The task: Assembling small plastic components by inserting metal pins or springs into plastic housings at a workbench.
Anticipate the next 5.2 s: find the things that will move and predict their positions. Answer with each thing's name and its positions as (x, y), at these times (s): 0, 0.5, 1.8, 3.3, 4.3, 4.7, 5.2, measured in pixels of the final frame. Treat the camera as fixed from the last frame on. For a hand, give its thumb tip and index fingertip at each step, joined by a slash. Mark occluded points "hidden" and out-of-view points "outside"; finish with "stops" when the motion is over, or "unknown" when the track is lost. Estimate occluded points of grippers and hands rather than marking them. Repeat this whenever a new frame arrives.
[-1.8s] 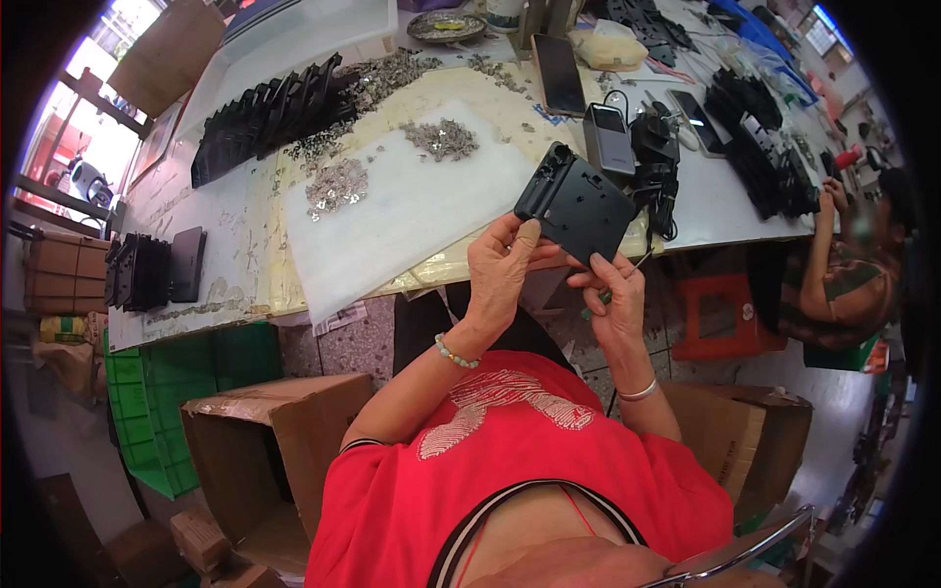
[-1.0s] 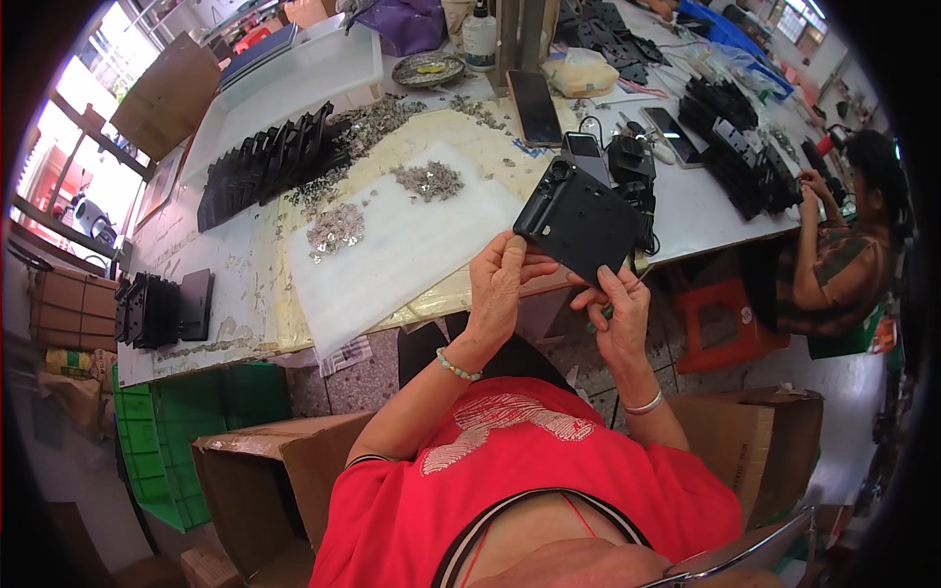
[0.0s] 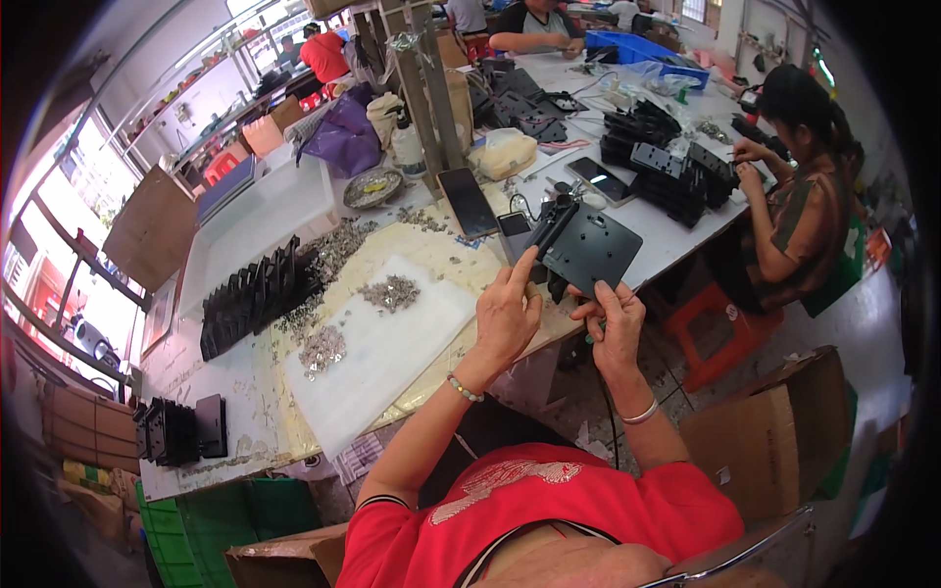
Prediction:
black plastic housing plate: (588, 247) (559, 251) (550, 227) (561, 78) hidden hidden hidden
small green-handled screwdriver: (600, 325) (598, 304) hidden hidden hidden (453, 276) (451, 235)
left hand: (531, 293)/(533, 248) (529, 297)/(538, 281) (538, 210)/(539, 211) (504, 372)/(511, 348) (508, 336)/(508, 320) (473, 422)/(467, 408) (347, 432)/(328, 419)
right hand: (604, 282)/(592, 283) (620, 278)/(612, 254) (591, 178)/(569, 175) (577, 92)/(574, 94) (514, 224)/(505, 244) (414, 242)/(412, 255) (444, 242)/(453, 242)

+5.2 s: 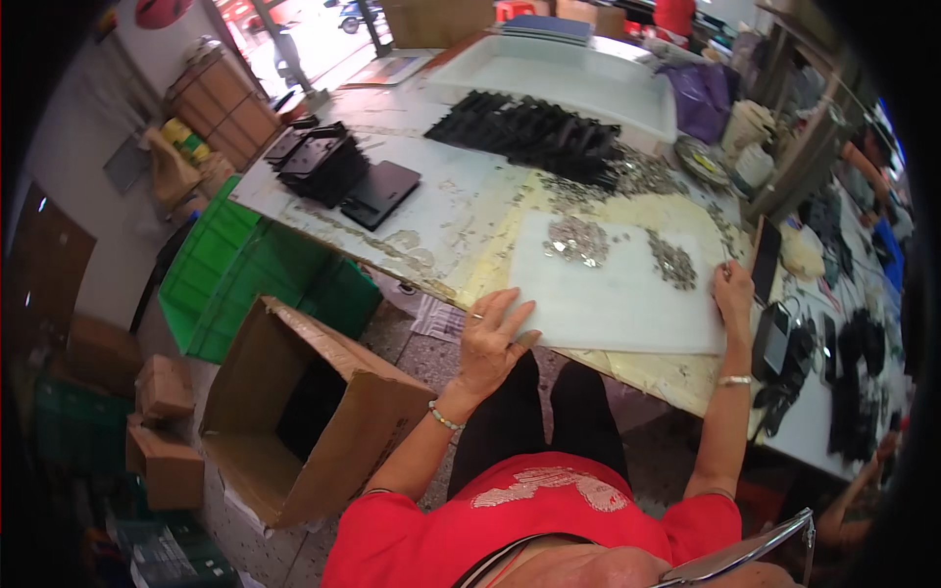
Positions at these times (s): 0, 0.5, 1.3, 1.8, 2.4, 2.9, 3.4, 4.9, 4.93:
black plastic housing plate: hidden (448, 116) (419, 86) (561, 256) (607, 299) (612, 296) (616, 300) (610, 307) (611, 307)
small green-handled screwdriver: (728, 268) (723, 274) (724, 274) (712, 257) (662, 269) (659, 277) hidden (673, 245) (673, 245)
left hand: (527, 329)/(527, 303) (458, 158)/(457, 151) (399, 100)/(399, 98) (498, 247)/(508, 251) (558, 286)/(569, 275) (573, 276)/(567, 261) (607, 329)/(603, 283) (590, 266)/(583, 263) (588, 266)/(581, 263)
right hand: (720, 266)/(722, 273) (718, 273)/(721, 278) (721, 273)/(723, 278) (706, 254)/(705, 257) (653, 289)/(653, 300) (650, 294)/(659, 313) (654, 294)/(663, 303) (642, 269)/(639, 263) (641, 269)/(638, 263)

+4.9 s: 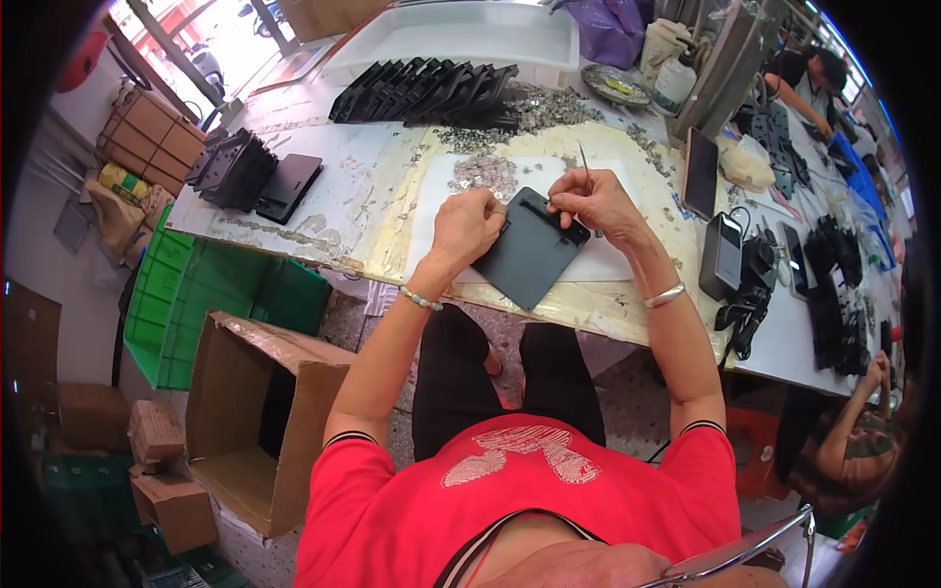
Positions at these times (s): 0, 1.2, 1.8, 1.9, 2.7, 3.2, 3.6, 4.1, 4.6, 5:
black plastic housing plate: (529, 247) (535, 258) (535, 258) (535, 258) (530, 251) (557, 267) (557, 272) (558, 270) (560, 270) (554, 262)
small green-handled screwdriver: (587, 171) (571, 184) (579, 187) (578, 187) (572, 190) (552, 192) (544, 202) (543, 199) (547, 197) (558, 208)
left hand: (500, 211)/(494, 209) (530, 221)/(530, 221) (530, 218)/(532, 223) (529, 218)/(531, 223) (510, 216)/(498, 211) (528, 254)/(522, 249) (530, 259)/(524, 251) (531, 259)/(526, 249) (534, 258)/(526, 251) (521, 249)/(516, 242)
right hand: (555, 202)/(552, 197) (546, 213)/(545, 217) (547, 216)/(543, 212) (547, 217)/(543, 213) (557, 225)/(558, 230) (546, 226)/(551, 232) (542, 235)/(551, 238) (540, 233)/(547, 238) (532, 234)/(546, 230) (569, 217)/(566, 232)

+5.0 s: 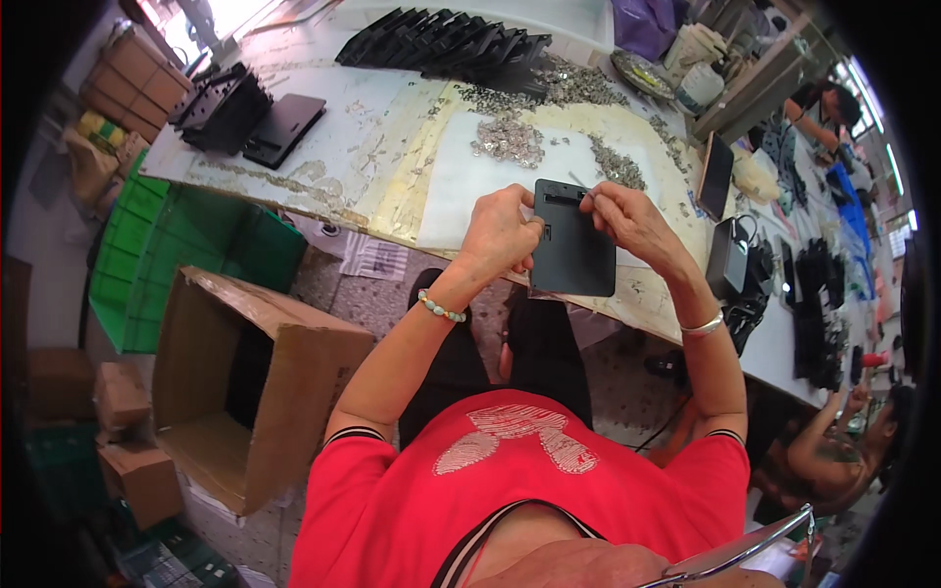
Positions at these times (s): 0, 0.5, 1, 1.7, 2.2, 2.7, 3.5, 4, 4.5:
small green-handled screwdriver: (582, 185) (559, 201) (555, 201) (551, 196) (557, 196) (568, 183) (584, 162) (589, 177) (587, 180)
left hand: (539, 222)/(532, 214) (527, 210)/(525, 192) (532, 213)/(536, 191) (533, 214)/(533, 203) (528, 206)/(526, 171) (530, 206)/(531, 171) (543, 206)/(536, 171) stops
right hand: (594, 196)/(586, 211) (583, 215)/(570, 207) (581, 223)/(570, 210) (574, 224)/(577, 222) (586, 204)/(587, 204) (555, 141)/(559, 136) (587, 188)/(587, 184) (589, 199)/(589, 194) (588, 200)/(591, 195)

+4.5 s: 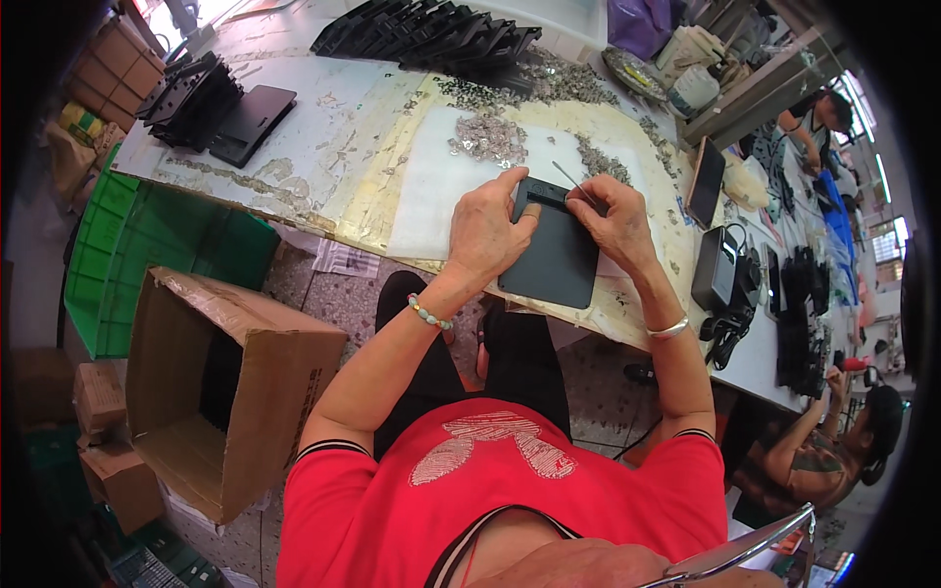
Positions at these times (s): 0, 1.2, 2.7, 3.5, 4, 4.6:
small green-handled screwdriver: (575, 182) (570, 180) (565, 181) (572, 201) stops
left hand: (533, 212)/(521, 178) (534, 210)/(524, 172) (530, 214)/(519, 176) (537, 198)/(549, 183) stops
right hand: (574, 204)/(578, 198) (569, 200)/(575, 195) (570, 199)/(577, 193) (597, 220)/(582, 203) (591, 229)/(587, 220) (594, 228)/(596, 222)

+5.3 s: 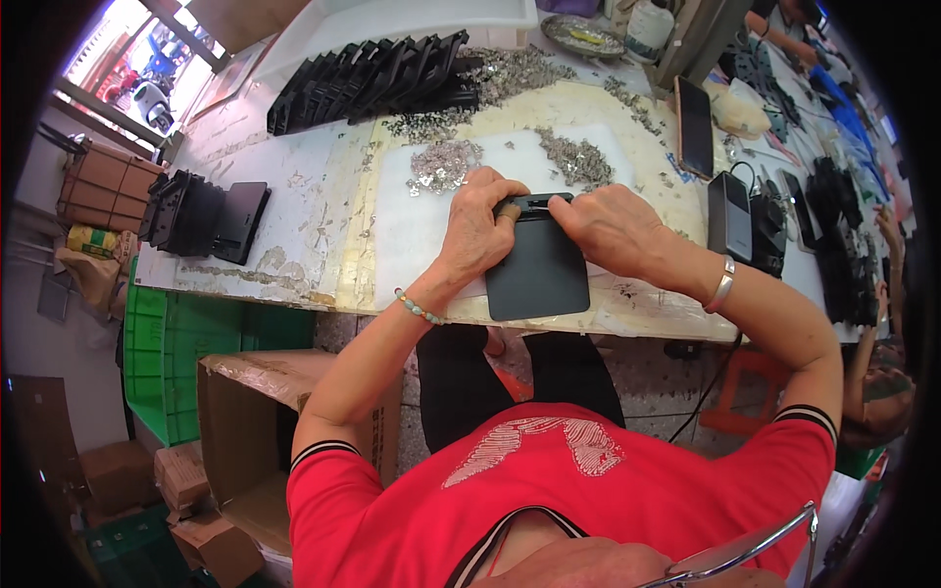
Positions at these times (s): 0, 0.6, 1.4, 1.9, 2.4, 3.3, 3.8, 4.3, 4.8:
small green-handled screwdriver: (543, 209) (504, 152) (459, 95) (470, 94) (476, 97) (487, 102) (479, 89) (537, 118) (557, 150)
left hand: (512, 210)/(524, 195) (510, 209)/(518, 194) (517, 208)/(517, 193) (518, 204)/(520, 193) (522, 201)/(526, 191) (520, 203)/(522, 190) (521, 202)/(522, 189) (517, 199)/(520, 189) (526, 187)/(518, 174)
right hand: (581, 226)/(580, 216) (571, 139)/(575, 132) (474, 104)/(471, 101) (480, 103)/(477, 99) (486, 107)/(496, 103) (487, 111)/(495, 113) (481, 107)/(492, 103) (528, 140)/(537, 150) (530, 171)/(535, 183)

